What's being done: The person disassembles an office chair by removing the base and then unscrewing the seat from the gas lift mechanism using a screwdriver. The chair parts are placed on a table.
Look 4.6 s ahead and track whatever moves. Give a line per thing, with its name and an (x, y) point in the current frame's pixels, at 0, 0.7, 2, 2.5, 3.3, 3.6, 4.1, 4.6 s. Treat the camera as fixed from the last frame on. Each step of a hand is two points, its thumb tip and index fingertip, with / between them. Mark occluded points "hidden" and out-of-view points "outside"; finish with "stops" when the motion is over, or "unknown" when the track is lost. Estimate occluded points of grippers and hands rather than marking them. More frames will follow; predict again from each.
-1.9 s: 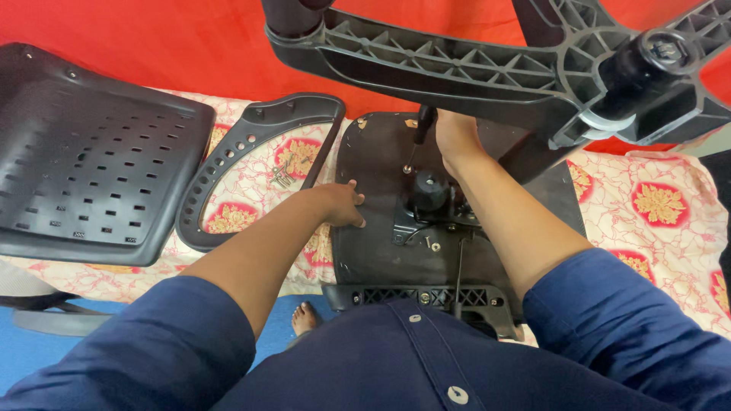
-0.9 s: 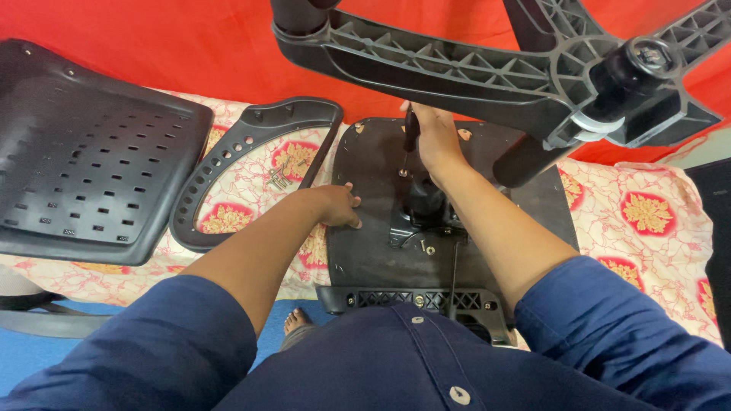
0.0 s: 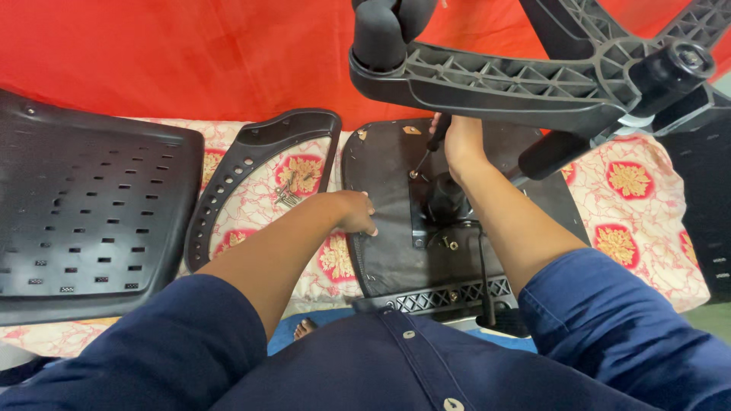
silver screw with washer: (413, 174) (414, 175) (412, 174) (416, 173) (428, 171) stops
left hand: (372, 234)/(367, 213) (374, 236)/(363, 223) (373, 225)/(352, 217) (378, 218)/(358, 208) (385, 225)/(362, 215) (386, 227)/(361, 218) (389, 230)/(366, 207) (387, 246)/(363, 207)
right hand: (452, 98)/(440, 114) (463, 99)/(450, 111) (437, 103)/(426, 107) (438, 102)/(427, 111) (438, 100)/(425, 118) (452, 96)/(442, 111) (443, 101)/(434, 112) (450, 104)/(439, 115)

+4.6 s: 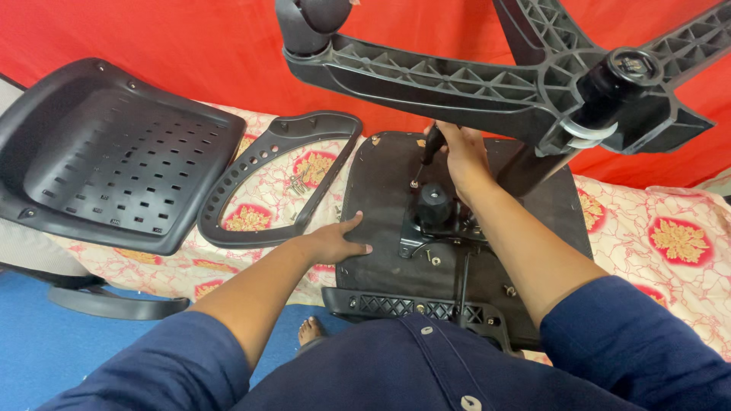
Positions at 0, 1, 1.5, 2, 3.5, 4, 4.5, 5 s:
black-handled screwdriver: (431, 148) (436, 155) (419, 154) (418, 152) (429, 153) (425, 152) (427, 159) (438, 163)
silver screw with washer: (415, 184) (412, 183) (405, 183) (403, 183) (414, 185) (411, 184) (406, 187) (399, 183)
left hand: (369, 252)/(358, 212) (317, 236)/(316, 230) (323, 242)/(317, 233) (314, 251)/(316, 238) (324, 251)/(314, 232) (319, 250)/(320, 224) (310, 232)/(296, 192) (309, 232)/(307, 217)
right hand: (442, 121)/(432, 130) (449, 121)/(437, 141) (409, 123)/(420, 136) (426, 114)/(421, 135) (436, 119)/(427, 127) (439, 118)/(427, 128) (449, 125)/(439, 127) (470, 131)/(466, 130)

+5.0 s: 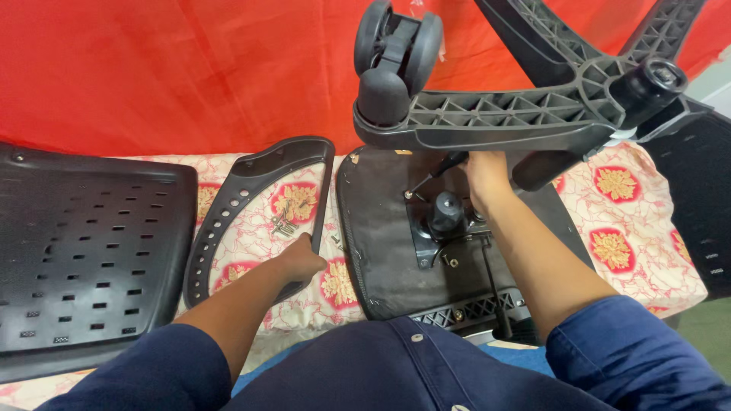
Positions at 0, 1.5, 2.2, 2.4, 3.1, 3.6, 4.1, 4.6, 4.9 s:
black-handled screwdriver: (442, 168) (429, 162) (430, 163) (428, 160) (424, 163) (428, 162) (423, 193) (435, 188) (441, 170)
silver screw with washer: (408, 194) (420, 196) (426, 197) (421, 194) (414, 194) (409, 195) stops
left hand: (321, 262)/(311, 246) (336, 281)/(321, 219) (338, 252)/(327, 235) (333, 244)/(330, 238) (328, 236)/(325, 219) stops
right hand: (469, 133)/(462, 132) (441, 124)/(428, 140) (433, 126)/(422, 137) (432, 128)/(422, 137) (437, 126)/(433, 120) (449, 126)/(445, 124) (447, 148)/(448, 160) (459, 147)/(462, 145) (481, 125)/(476, 123)

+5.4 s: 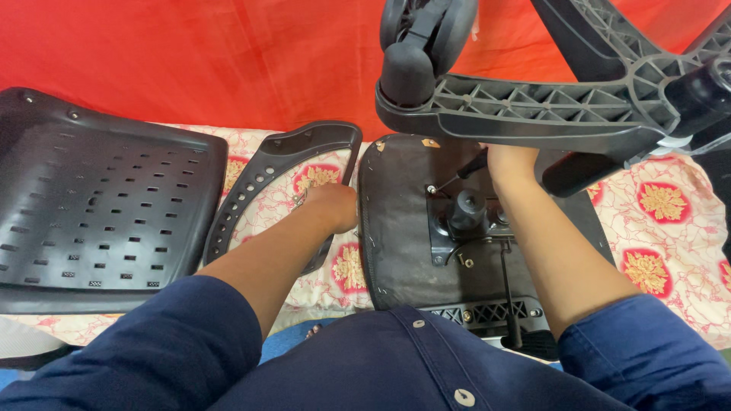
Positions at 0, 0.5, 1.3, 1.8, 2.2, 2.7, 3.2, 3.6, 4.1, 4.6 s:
black-handled screwdriver: (468, 168) (465, 167) (476, 163) (463, 169) (480, 163) (463, 166) (447, 175) (454, 181) (491, 189) (478, 209)
left hand: (350, 216)/(345, 207) (349, 219)/(344, 208) (351, 218)/(344, 209) (352, 219)/(344, 210) (350, 219)/(343, 211) (353, 222)/(343, 211) (355, 223)/(344, 208) (355, 230)/(344, 212) (427, 232)/(406, 164) (473, 222)/(470, 212)
right hand: (489, 125)/(489, 135) (496, 122)/(491, 127) (511, 119)/(508, 122) (493, 125)/(490, 132) (508, 120)/(503, 132) (497, 119)/(492, 122) (447, 134)/(447, 151) (471, 143)/(465, 165) (488, 193)/(500, 178) (476, 220)/(484, 204)

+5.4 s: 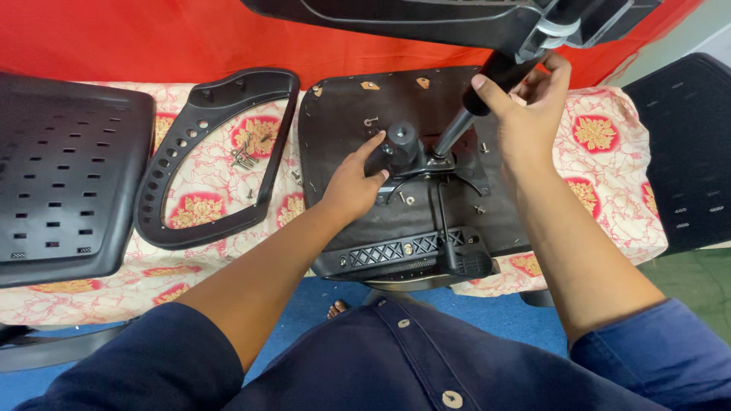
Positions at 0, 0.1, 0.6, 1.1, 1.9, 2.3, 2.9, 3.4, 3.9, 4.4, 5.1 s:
black-handled screwdriver: (378, 160) (378, 160) (388, 153) (435, 150) (477, 133) (441, 136) (425, 135) (444, 137) (443, 136) (446, 139) (448, 149)
wheeled chair base with gas lift and tilt mechanism: (497, 82) (498, 84) (516, 88) (596, 79) outside (703, 96) (711, 87) outside outside outside (612, 122)
left hand: (386, 176)/(380, 132) (386, 174)/(382, 132) (400, 166)/(388, 126) (446, 159)/(444, 125) (500, 138)/(490, 119) (465, 137)/(452, 123) (446, 133)/(433, 122) (463, 137)/(451, 126) (460, 138)/(452, 127) (462, 142)/(451, 132) (459, 156)/(445, 166)
right hand: (477, 80)/(529, 53) (477, 77)/(517, 40) (490, 59)/(502, 43) (570, 43)/(589, 19) outside (711, 57)/outside (722, 56)/outside outside outside outside (540, 113)/(554, 111)

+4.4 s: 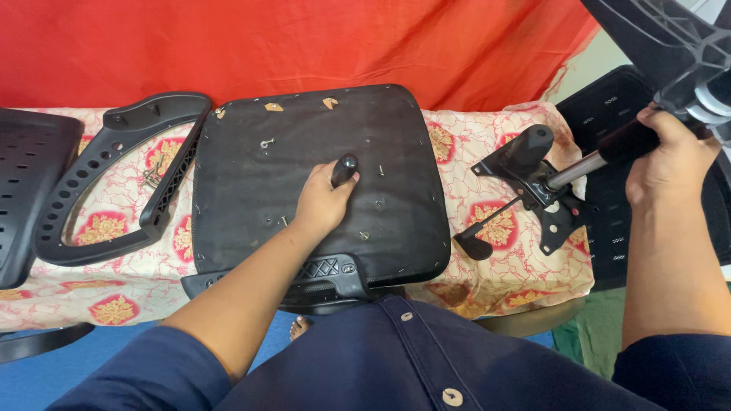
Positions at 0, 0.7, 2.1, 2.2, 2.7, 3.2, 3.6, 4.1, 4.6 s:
black-handled screwdriver: (343, 172) (347, 183) (262, 213) (250, 218) (197, 229) (190, 239) (180, 244) (186, 238) (176, 249)
wheeled chair base with gas lift and tilt mechanism: (632, 139) (441, 174) stops
left hand: (356, 176)/(351, 164) (356, 191)/(346, 200) (237, 258)/(225, 242) (228, 257)/(217, 245) (218, 268)/(208, 255) (222, 284)/(216, 256) (221, 290)/(215, 258) (216, 292)/(213, 255) (216, 297)/(214, 247)
right hand: (644, 116)/(688, 92) (427, 148)/(441, 147) (255, 190)/(263, 182) (242, 196)/(250, 187) (186, 215)/(192, 200) (177, 227)/(183, 210) (169, 238)/(173, 219) (171, 237)/(179, 221) (177, 224)/(170, 240)

